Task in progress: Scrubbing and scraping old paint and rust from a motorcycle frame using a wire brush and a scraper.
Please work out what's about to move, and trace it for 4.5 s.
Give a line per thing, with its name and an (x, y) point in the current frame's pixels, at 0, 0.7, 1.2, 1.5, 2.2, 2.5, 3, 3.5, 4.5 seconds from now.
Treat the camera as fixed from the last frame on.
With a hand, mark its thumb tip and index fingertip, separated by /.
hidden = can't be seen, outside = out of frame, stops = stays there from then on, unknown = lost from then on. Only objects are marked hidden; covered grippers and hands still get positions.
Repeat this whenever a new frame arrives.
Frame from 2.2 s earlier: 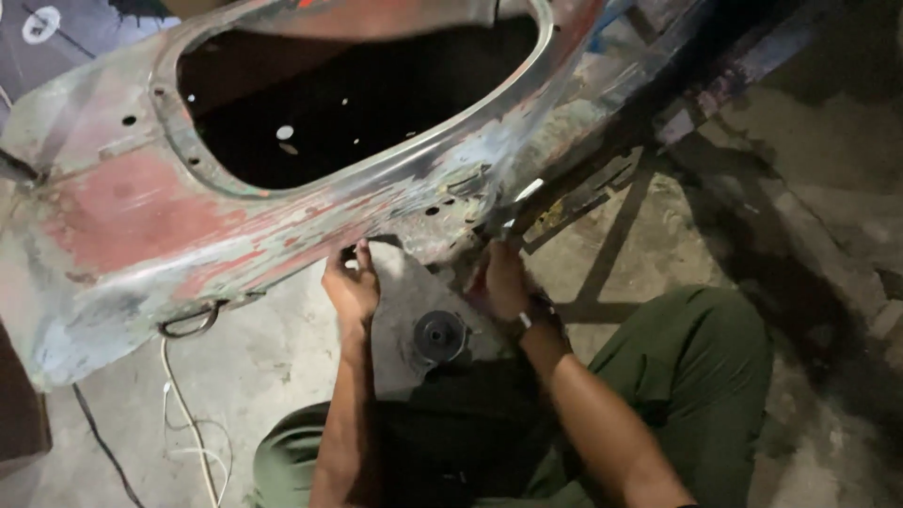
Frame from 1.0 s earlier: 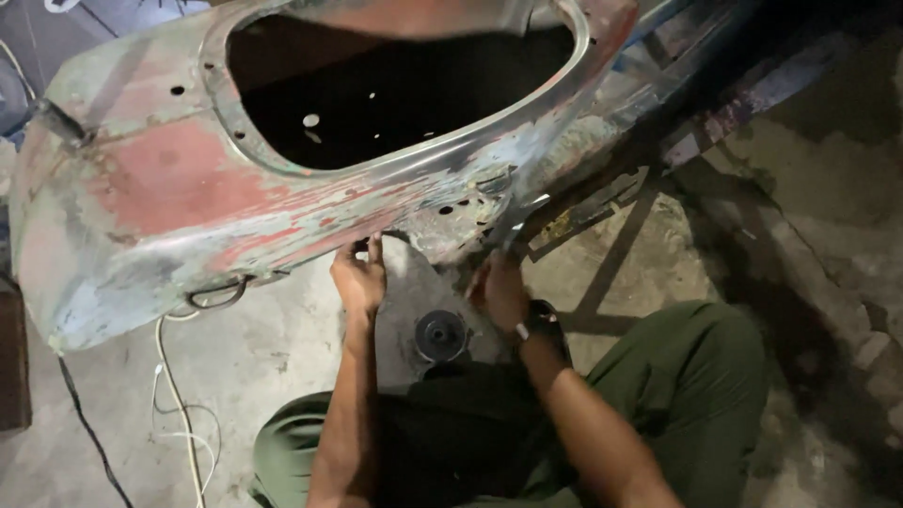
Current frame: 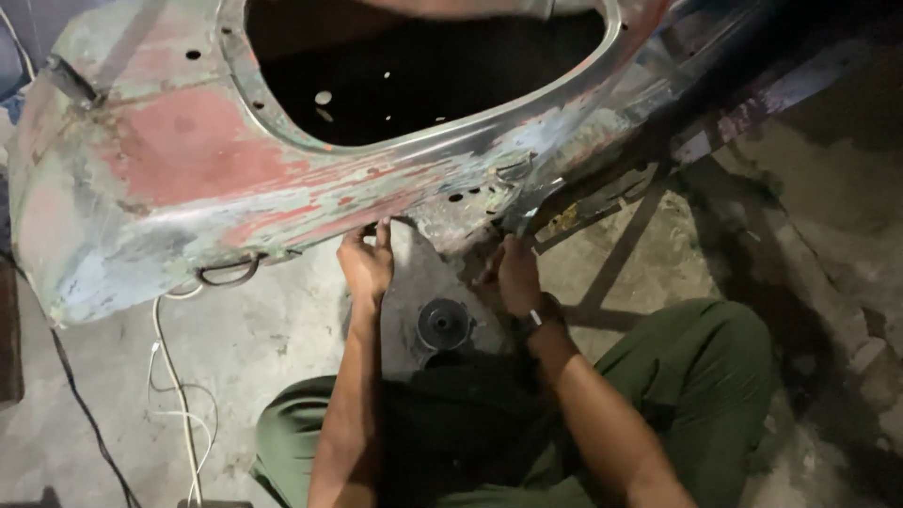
wire brush with red handle: (523, 220) (525, 226) (501, 246) (500, 251) (505, 238) (508, 237) stops
right hand: (506, 243)/(487, 266) (505, 248)/(487, 274) (510, 311)/(504, 310) (491, 264)/(472, 296) (491, 268)/(471, 279) (481, 254)/(469, 268) (493, 255)/(483, 265) stops

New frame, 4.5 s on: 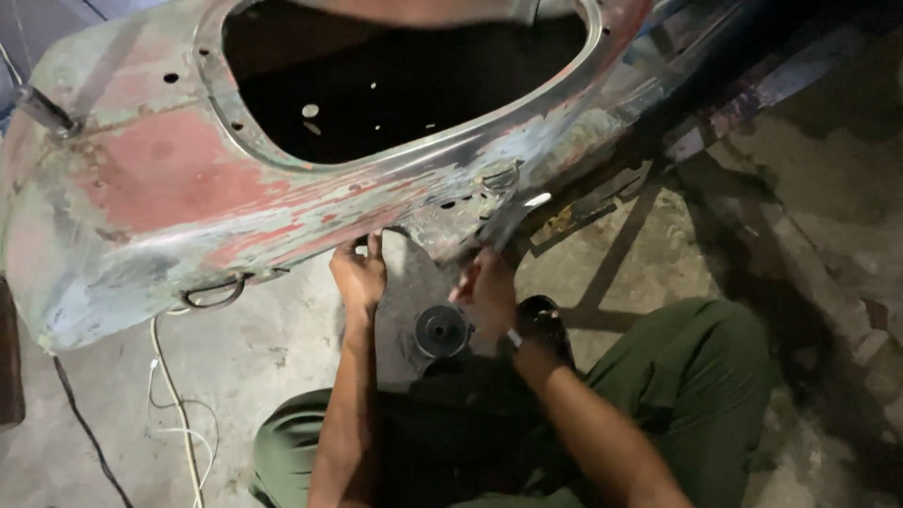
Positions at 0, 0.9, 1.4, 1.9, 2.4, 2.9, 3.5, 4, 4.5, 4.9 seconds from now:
wire brush with red handle: (506, 231) (500, 234) (521, 210) (506, 232) (525, 212) (513, 226) (530, 207) (507, 228) (509, 224) (517, 218)
right hand: (483, 255)/(472, 265) (473, 262)/(468, 275) (494, 240)/(482, 252) (481, 257)/(471, 269) (472, 268)/(479, 254) (483, 251)/(471, 265) (501, 231)/(486, 244) (480, 253)/(465, 271) (479, 252)/(468, 261) (486, 248)/(477, 254)

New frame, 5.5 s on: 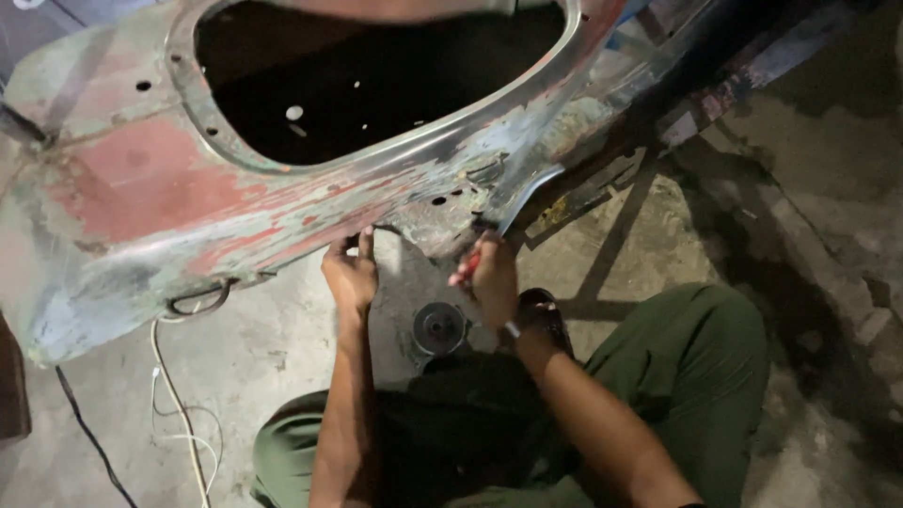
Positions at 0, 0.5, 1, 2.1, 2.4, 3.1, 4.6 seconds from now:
wire brush with red handle: (515, 210) (505, 222) (511, 214) (522, 205) (519, 216) (529, 196) (524, 209)
right hand: (485, 242)/(472, 255) (477, 245)/(469, 257) (480, 242)/(471, 253) (492, 237)/(481, 245) (485, 246)/(467, 262) (509, 231)/(500, 244) (508, 239)/(506, 250)

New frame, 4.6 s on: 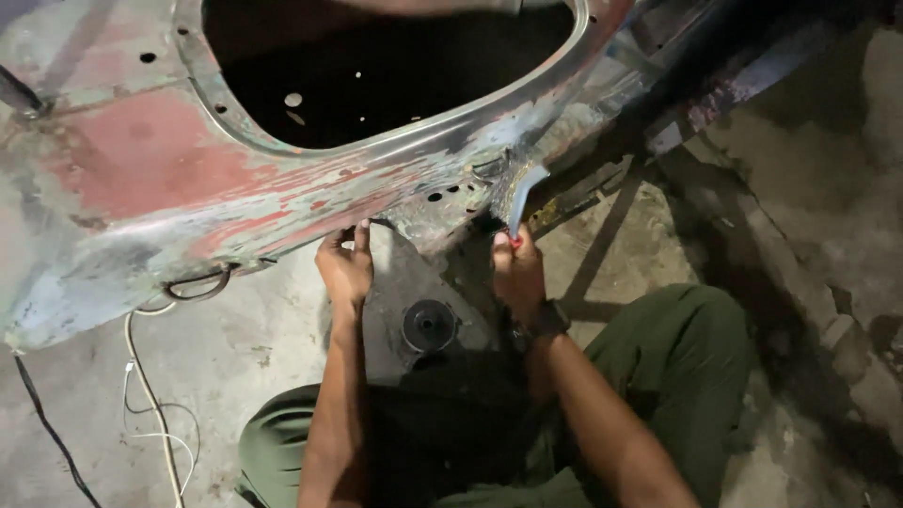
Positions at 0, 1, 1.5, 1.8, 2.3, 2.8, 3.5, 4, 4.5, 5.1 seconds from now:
wire brush with red handle: (516, 207) (474, 236) (548, 226) (567, 222) (563, 217) (553, 214) (538, 224) (456, 225) (449, 223) (482, 213)
left hand: (360, 222)/(361, 232) (362, 223)/(364, 232) (443, 223)/(417, 224) (478, 186)/(463, 195) (489, 168)/(460, 175) (491, 169)/(464, 183) (264, 248)/(305, 244) (206, 277)/(259, 264) (264, 263)/(303, 259) (276, 260)/(312, 260)
right hand: (500, 237)/(498, 248) (451, 271)/(438, 302) (520, 250)/(496, 264) (540, 241)/(515, 252) (537, 242)/(515, 251) (528, 239)/(502, 256) (508, 251)/(487, 270) (462, 260)/(465, 252) (459, 253)/(465, 235) (516, 245)/(527, 221)

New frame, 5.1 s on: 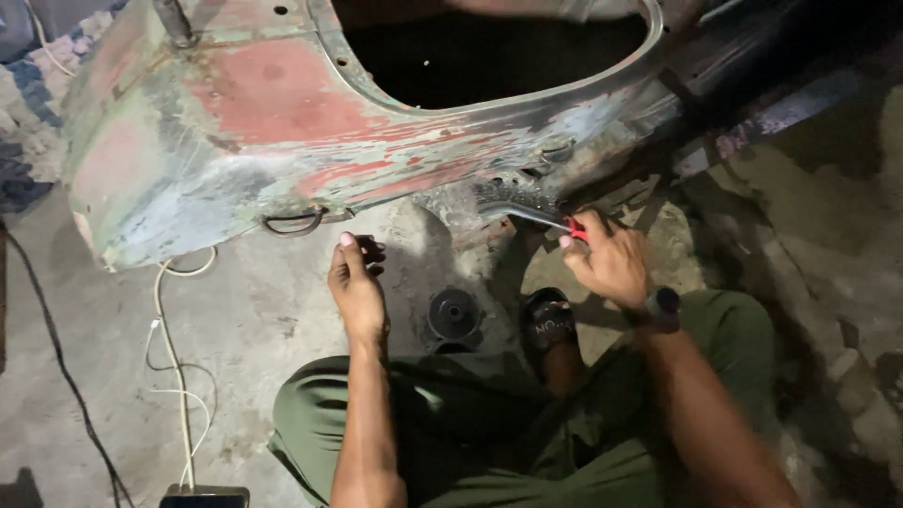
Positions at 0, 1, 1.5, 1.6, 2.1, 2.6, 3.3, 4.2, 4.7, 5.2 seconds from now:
wire brush with red handle: (532, 213) (552, 209) (537, 222) (543, 213) (542, 218) (544, 218) (538, 216) stops
left hand: (343, 237)/(373, 241) (449, 245)/(444, 253) (458, 254)/(450, 253) (460, 255)/(452, 253) (471, 259)/(463, 256) (470, 261)/(461, 258) (471, 259)/(462, 254) (462, 262)/(458, 257) (458, 274)/(459, 256) (458, 282)/(460, 261)
right hand: (563, 245)/(574, 224) (582, 246)/(594, 233) (562, 242)/(577, 238) (560, 240)/(579, 238) (555, 239)/(578, 238) (561, 240)/(580, 238) (554, 243)/(570, 244) (553, 241)/(573, 243) (552, 242)/(567, 246) (552, 234)/(561, 245)

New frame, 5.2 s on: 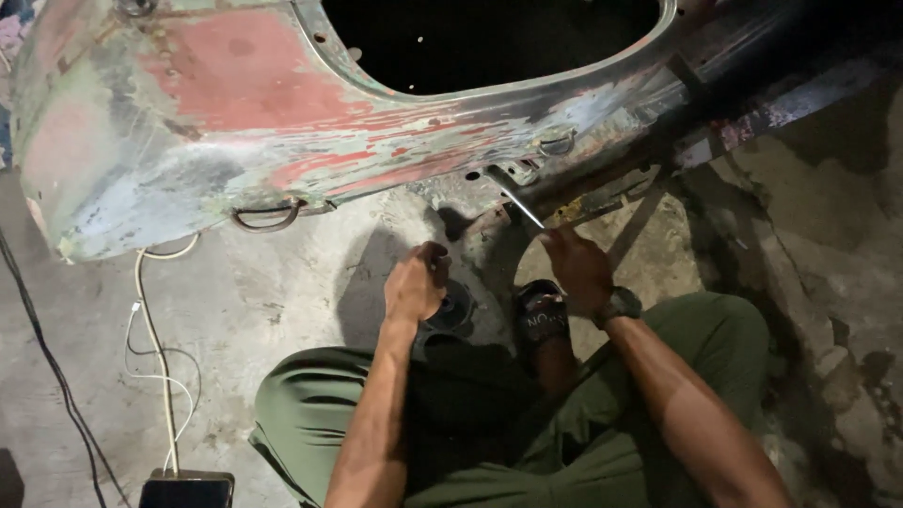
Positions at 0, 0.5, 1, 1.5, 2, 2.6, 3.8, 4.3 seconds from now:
wire brush with red handle: (525, 209) (517, 215) (512, 222) (512, 223) (516, 222) (528, 211) stops
right hand: (542, 230)/(550, 241) (539, 236)/(548, 244) (537, 230)/(549, 252) (535, 248)/(543, 251) (532, 278)/(548, 254) (547, 231)/(555, 248) stops

